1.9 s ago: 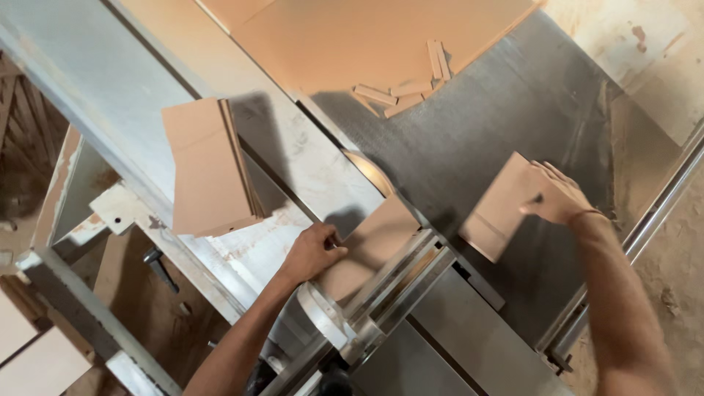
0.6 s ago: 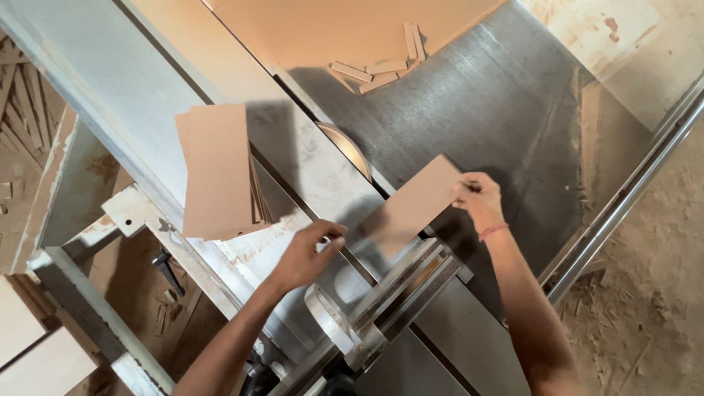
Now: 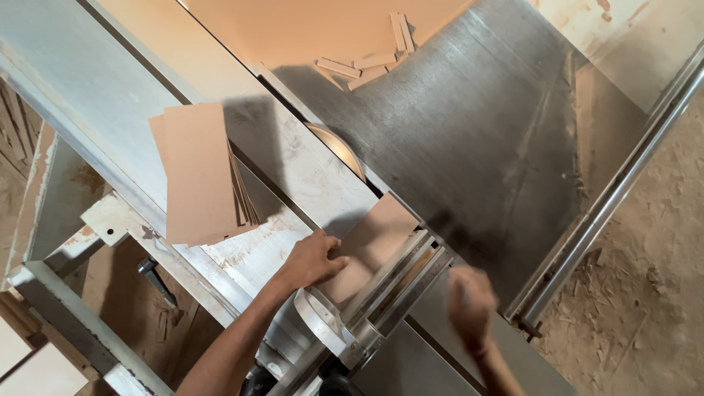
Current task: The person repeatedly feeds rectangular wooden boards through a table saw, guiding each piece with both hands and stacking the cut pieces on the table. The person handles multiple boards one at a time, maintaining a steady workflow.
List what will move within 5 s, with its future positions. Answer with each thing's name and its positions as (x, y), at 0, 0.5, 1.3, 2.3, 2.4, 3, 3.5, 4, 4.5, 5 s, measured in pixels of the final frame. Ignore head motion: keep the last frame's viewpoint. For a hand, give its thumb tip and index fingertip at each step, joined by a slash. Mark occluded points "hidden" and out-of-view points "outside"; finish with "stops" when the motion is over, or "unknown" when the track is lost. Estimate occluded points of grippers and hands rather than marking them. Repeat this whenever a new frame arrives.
small MDF board: (364, 249) (362, 249) (359, 251) (208, 172) stops
long MDF strip: hidden hidden hidden outside outside outside (223, 366) (294, 332) (297, 323) (292, 326)
metal flip stop: (321, 321) (321, 321) (321, 321) (321, 321) (321, 321) (338, 303) (326, 329) (326, 318) stops
sliding saw table with aluminium fence: (288, 229) (286, 229) (286, 230) (272, 252) (264, 258) (264, 258) (264, 258) (289, 230) (285, 224) (287, 224)
left hand: (348, 262)/(336, 253) (342, 262)/(333, 249) (336, 261)/(329, 249) (166, 230)/(147, 212) (117, 299)/(101, 273) outside/(6, 357) (226, 344)/(207, 321) (238, 364)/(229, 349) (239, 364)/(230, 348) (200, 360)/(203, 359)
right hand: (457, 273)/(450, 275) (352, 307)/(362, 303) (354, 304)/(360, 301) (380, 282)/(379, 274) (376, 271)/(374, 259) (353, 308)/(350, 283) (333, 393)/(327, 343) (339, 302)/(331, 276) (338, 280)/(352, 271) (346, 282)/(346, 274)

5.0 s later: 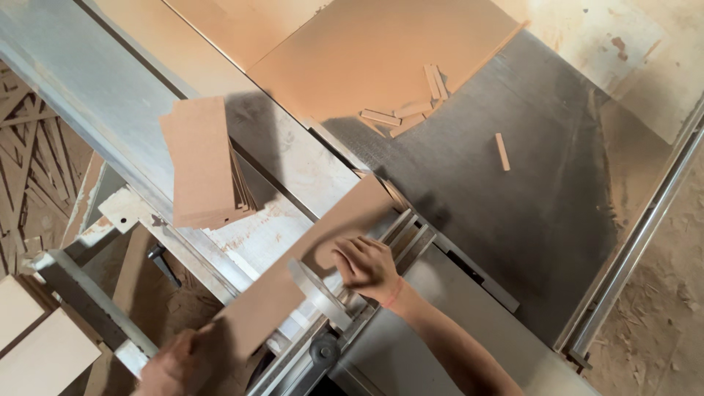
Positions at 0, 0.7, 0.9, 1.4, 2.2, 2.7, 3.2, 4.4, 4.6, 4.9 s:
long MDF strip: (280, 284) (487, 389) (534, 236) (527, 128) (477, 111) (450, 107) (446, 102) (566, 120) stops
small MDF board: hidden hidden hidden hidden hidden hidden hidden (362, 234) (360, 234) (344, 188)
sliding saw table with aluminium fence: (288, 211) (294, 222) (295, 225) (295, 225) (295, 225) (293, 218) (295, 210) stops
left hand: (195, 331)/(198, 330) (352, 210)/(344, 140) (440, 355)/(427, 280) (407, 208)/(407, 192) (339, 234)/(343, 217) (331, 235)/(325, 232) (326, 242)/(322, 235) (333, 239)/(331, 233) (338, 239)/(331, 229) (308, 206)/(304, 182)
right hand: (336, 250)/(336, 242) (440, 332)/(449, 298) (500, 319)/(502, 278) (534, 173)/(516, 173) (568, 143)/(573, 154) (464, 135)/(487, 110) (455, 148)/(482, 110) (547, 187)/(588, 172) (548, 193)/(609, 184) (578, 183)/(597, 183)

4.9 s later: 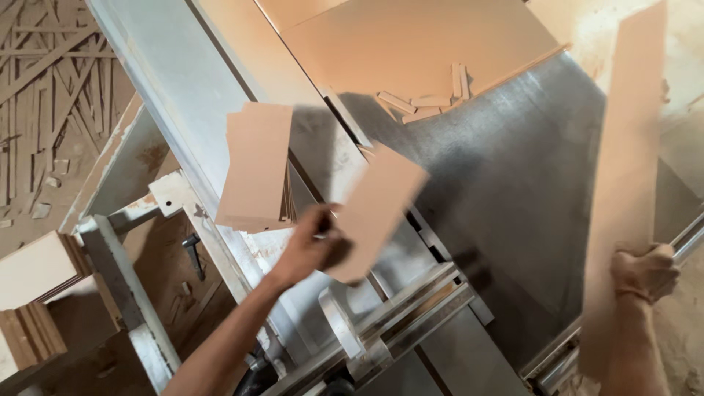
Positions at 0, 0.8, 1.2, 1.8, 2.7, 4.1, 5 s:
long MDF strip: (625, 181) (519, 124) (664, 241) (540, 183) (495, 184) (536, 149) (576, 175)
small MDF board: (375, 215) (245, 155) stops
left hand: (337, 232)/(337, 207) (221, 179)/(200, 161) (302, 208)/(304, 195) (432, 239)/(455, 281) (361, 260)/(369, 236) (358, 266)/(361, 254) (355, 251)/(362, 230)
right hand: (621, 246)/(642, 249) (558, 196)/(573, 194) (636, 256)/(640, 267) (530, 207)/(519, 202) (505, 181)/(525, 158) (489, 195)/(508, 162) (551, 197)/(579, 204)

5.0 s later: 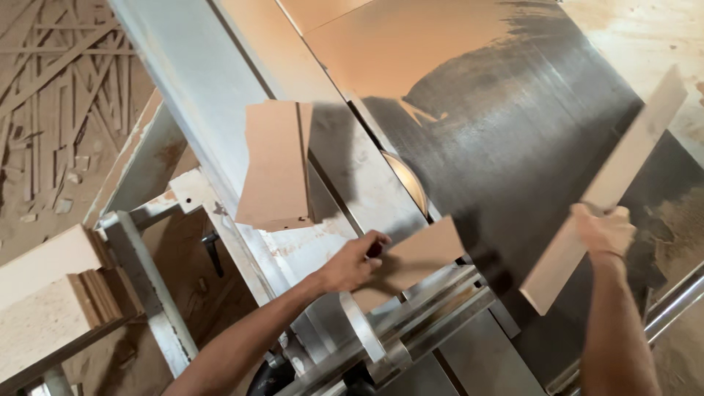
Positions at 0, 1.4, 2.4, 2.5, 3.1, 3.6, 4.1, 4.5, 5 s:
long MDF strip: (607, 187) (492, 202) (529, 170) (539, 179) (574, 227) (552, 222) (451, 222) (440, 227) (439, 229)
small MDF board: (407, 262) (269, 152) (269, 152) (269, 152) (269, 152) hidden hidden hidden hidden
small MDF board: hidden hidden (403, 257) (399, 260) (397, 228) (267, 146) stops
sliding saw table with aluminium fence: (341, 229) (340, 219) (333, 217) stops
left hand: (380, 260)/(387, 239) (375, 259)/(380, 251) (377, 267)/(373, 263) (378, 269)/(377, 256) (356, 239)/(359, 212) (269, 169)/(254, 156) (383, 247)/(388, 232) (369, 258)/(374, 245) (367, 263)/(368, 256)
right hand: (580, 209)/(609, 217) (521, 192)/(542, 167) (517, 198)/(539, 165) (531, 207)/(551, 173) (548, 226)/(576, 230) (574, 236)/(566, 237) (533, 215)/(538, 214) (512, 195)/(526, 168) (497, 206)/(509, 173)

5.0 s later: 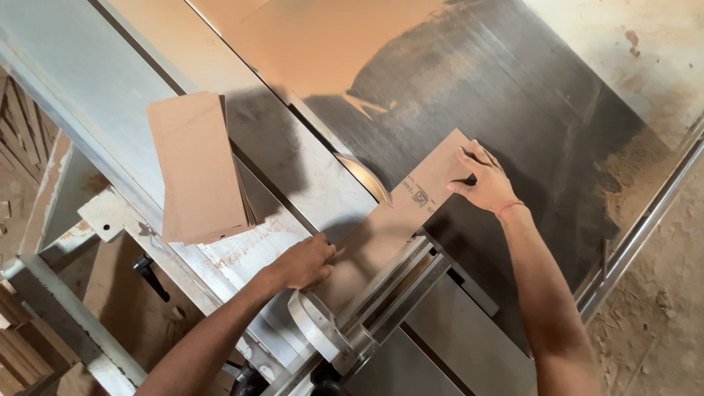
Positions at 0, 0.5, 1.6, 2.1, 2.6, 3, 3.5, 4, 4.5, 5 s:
long MDF strip: (396, 220) (430, 170) (490, 232) (446, 183) (360, 253) (364, 253) (368, 258) (364, 267) (351, 284) (201, 190)
small MDF board: hidden (357, 249) (229, 155) (196, 167) (196, 167) (196, 167) (196, 167) (196, 167) (196, 167) hidden
sliding saw table with aluminium fence: (288, 225) (282, 220) (285, 226) (285, 226) (285, 226) (285, 226) (284, 225) (287, 221) (280, 242) (286, 258)
left hand: (326, 269)/(327, 261) (328, 264)/(326, 264) (185, 185)/(179, 169) (244, 210)/(245, 202) (347, 249)/(340, 234) (340, 259)/(339, 243) (338, 263)/(337, 251) (337, 262)/(334, 258) (341, 278)/(339, 259) (195, 190)/(187, 171)
right hand: (451, 187)/(458, 152) (446, 177)/(459, 143) (497, 182)/(521, 187) (490, 173)/(497, 163) (456, 214)/(453, 209) (460, 284)/(454, 284) (346, 304)/(363, 302) (343, 304)/(362, 299) (351, 320)/(356, 320) (362, 318)/(366, 318)

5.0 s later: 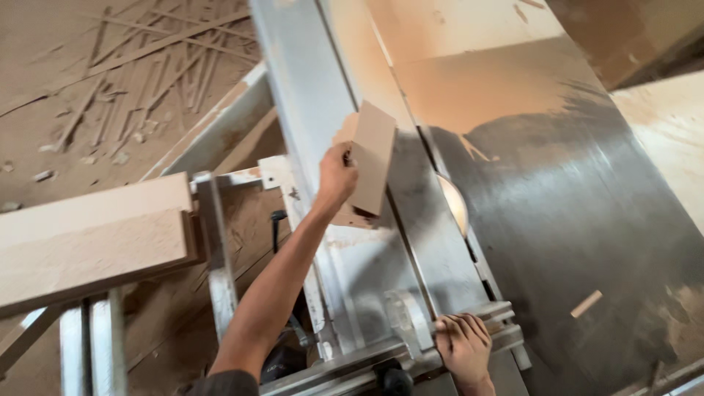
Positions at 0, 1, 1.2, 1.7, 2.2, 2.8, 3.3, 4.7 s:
long MDF strip: (90, 259) (63, 280) (140, 306) (318, 310) (361, 298) (367, 291) (360, 289) (344, 262)
metal flip stop: (409, 322) (409, 322) (413, 308) (424, 336) (420, 315) (394, 308) stops
sliding saw table with aluminium fence: (391, 242) (400, 240) (400, 240) (400, 240) (400, 240) (400, 220) (396, 217) (421, 230)
left hand: (352, 157)/(353, 141) (225, 285)/(219, 228) (302, 304)/(292, 246) (289, 312)/(286, 282) (327, 309)/(330, 290) (316, 298)/(310, 285) (302, 298)/(296, 294) (284, 290)/(282, 285)
right hand: (442, 319)/(442, 322) (469, 309)/(463, 295) (421, 320)/(426, 291) outside/(443, 354) (438, 369)/(431, 310) (425, 287)/(430, 287) (425, 284)/(430, 281) (464, 287)/(466, 280)

